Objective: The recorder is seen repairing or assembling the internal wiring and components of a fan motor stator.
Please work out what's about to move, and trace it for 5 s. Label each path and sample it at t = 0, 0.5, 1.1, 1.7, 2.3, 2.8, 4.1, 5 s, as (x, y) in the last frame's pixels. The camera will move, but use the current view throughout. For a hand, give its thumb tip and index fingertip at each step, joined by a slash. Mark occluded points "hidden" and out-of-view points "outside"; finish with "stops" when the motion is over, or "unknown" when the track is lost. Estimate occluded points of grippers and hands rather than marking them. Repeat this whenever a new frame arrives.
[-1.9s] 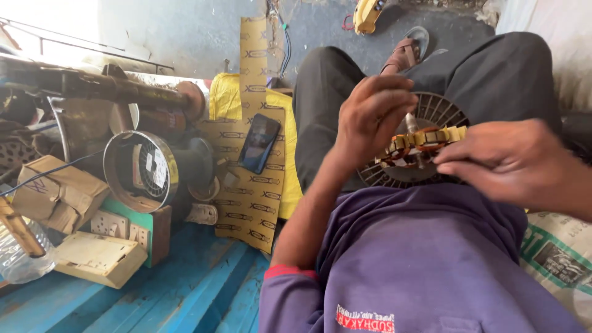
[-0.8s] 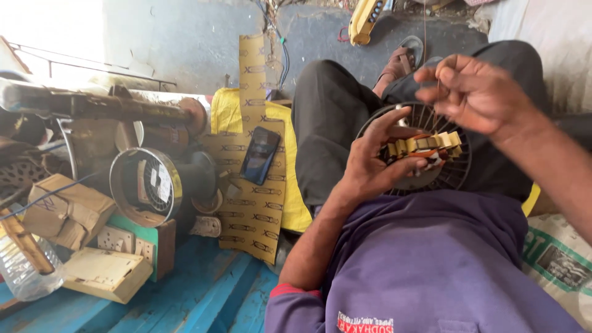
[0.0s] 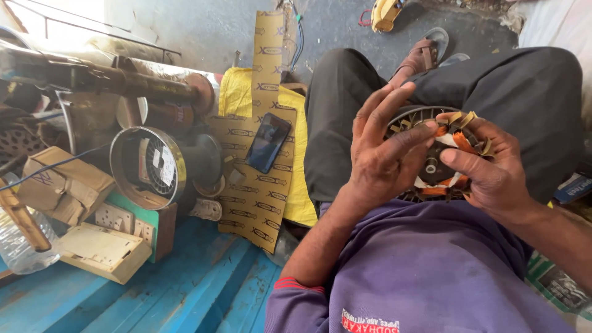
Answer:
fan motor stator with copper coils: (442, 159) (453, 155) (439, 158) (436, 152) (443, 159) (449, 160) (439, 170) (443, 162)
left hand: (429, 139)/(435, 122) (427, 138)/(432, 123) (415, 147)/(407, 138) (421, 154)/(413, 122) (426, 169)/(424, 138) (442, 181)/(447, 145) (451, 128)/(443, 121) (445, 149)/(448, 140)
right hand: (450, 153)/(440, 122) (467, 147)/(457, 123) (457, 160)/(461, 133) (486, 153)/(472, 133) (478, 171)/(470, 145) (483, 162)/(472, 147) (453, 113)/(475, 109) (473, 206)/(483, 203)

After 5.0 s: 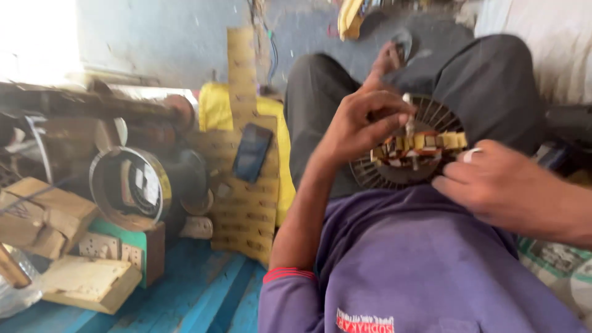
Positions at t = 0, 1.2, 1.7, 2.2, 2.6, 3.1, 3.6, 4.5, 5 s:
fan motor stator with copper coils: (416, 146) (418, 149) (428, 147) (424, 146) (412, 155) (419, 147) (410, 150) (423, 146) (399, 150)
left hand: (417, 134)/(418, 125) (425, 109)/(415, 98) (430, 165)/(434, 156) (427, 167)/(428, 154) (421, 108)/(406, 103) (418, 173)/(429, 160) (408, 133)/(410, 125) (414, 164)/(427, 154) (415, 115)/(409, 104)
right hand: (451, 186)/(460, 181) (426, 79)/(439, 81) (444, 109)/(445, 100) (463, 183)/(462, 177) (411, 92)/(432, 90) (455, 136)/(472, 130) (448, 180)/(442, 177) (469, 157)/(463, 148) (441, 154)/(444, 152)

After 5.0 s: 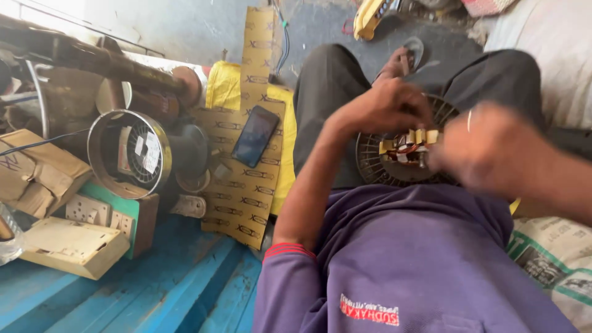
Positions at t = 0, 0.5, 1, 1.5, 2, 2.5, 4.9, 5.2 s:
fan motor stator with copper coils: (412, 144) (431, 140) (421, 145) (452, 141) (450, 138) (445, 141) (393, 140) (402, 136)
thin copper wire: hidden hidden hidden (486, 50) (484, 64) (488, 64) hidden hidden
left hand: (434, 110)/(429, 98) (425, 166)/(430, 156) (388, 159)/(388, 121) (406, 127)/(406, 100) (405, 130)/(408, 109) (404, 132)/(405, 106) (297, 175)/(298, 176) (294, 189)/(289, 191)
right hand: (453, 152)/(457, 150) (457, 106)/(461, 101) (422, 164)/(425, 126) (466, 136)/(458, 124) (460, 144)/(459, 128) (453, 146)/(458, 130) (411, 142)/(403, 136) (405, 150)/(400, 132)

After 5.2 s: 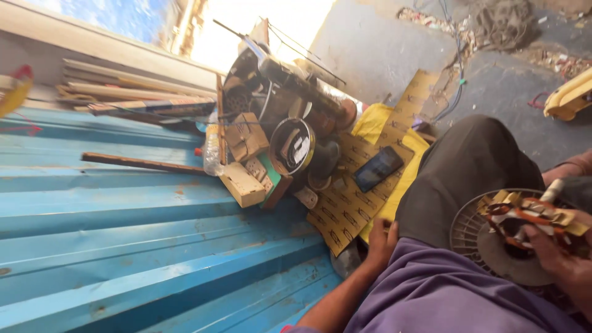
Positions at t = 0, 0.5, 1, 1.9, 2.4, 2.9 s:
left hand: (395, 223)/(391, 223) (392, 242)/(395, 242) (396, 246)/(393, 246) (399, 240)/(400, 239) (385, 255)/(392, 253) (389, 256)/(386, 256)
right hand: (526, 236)/(530, 216) (530, 229)/(554, 212) (529, 227)/(554, 212) (534, 225)/(557, 210) (535, 224)/(560, 211) (534, 225)/(565, 205)

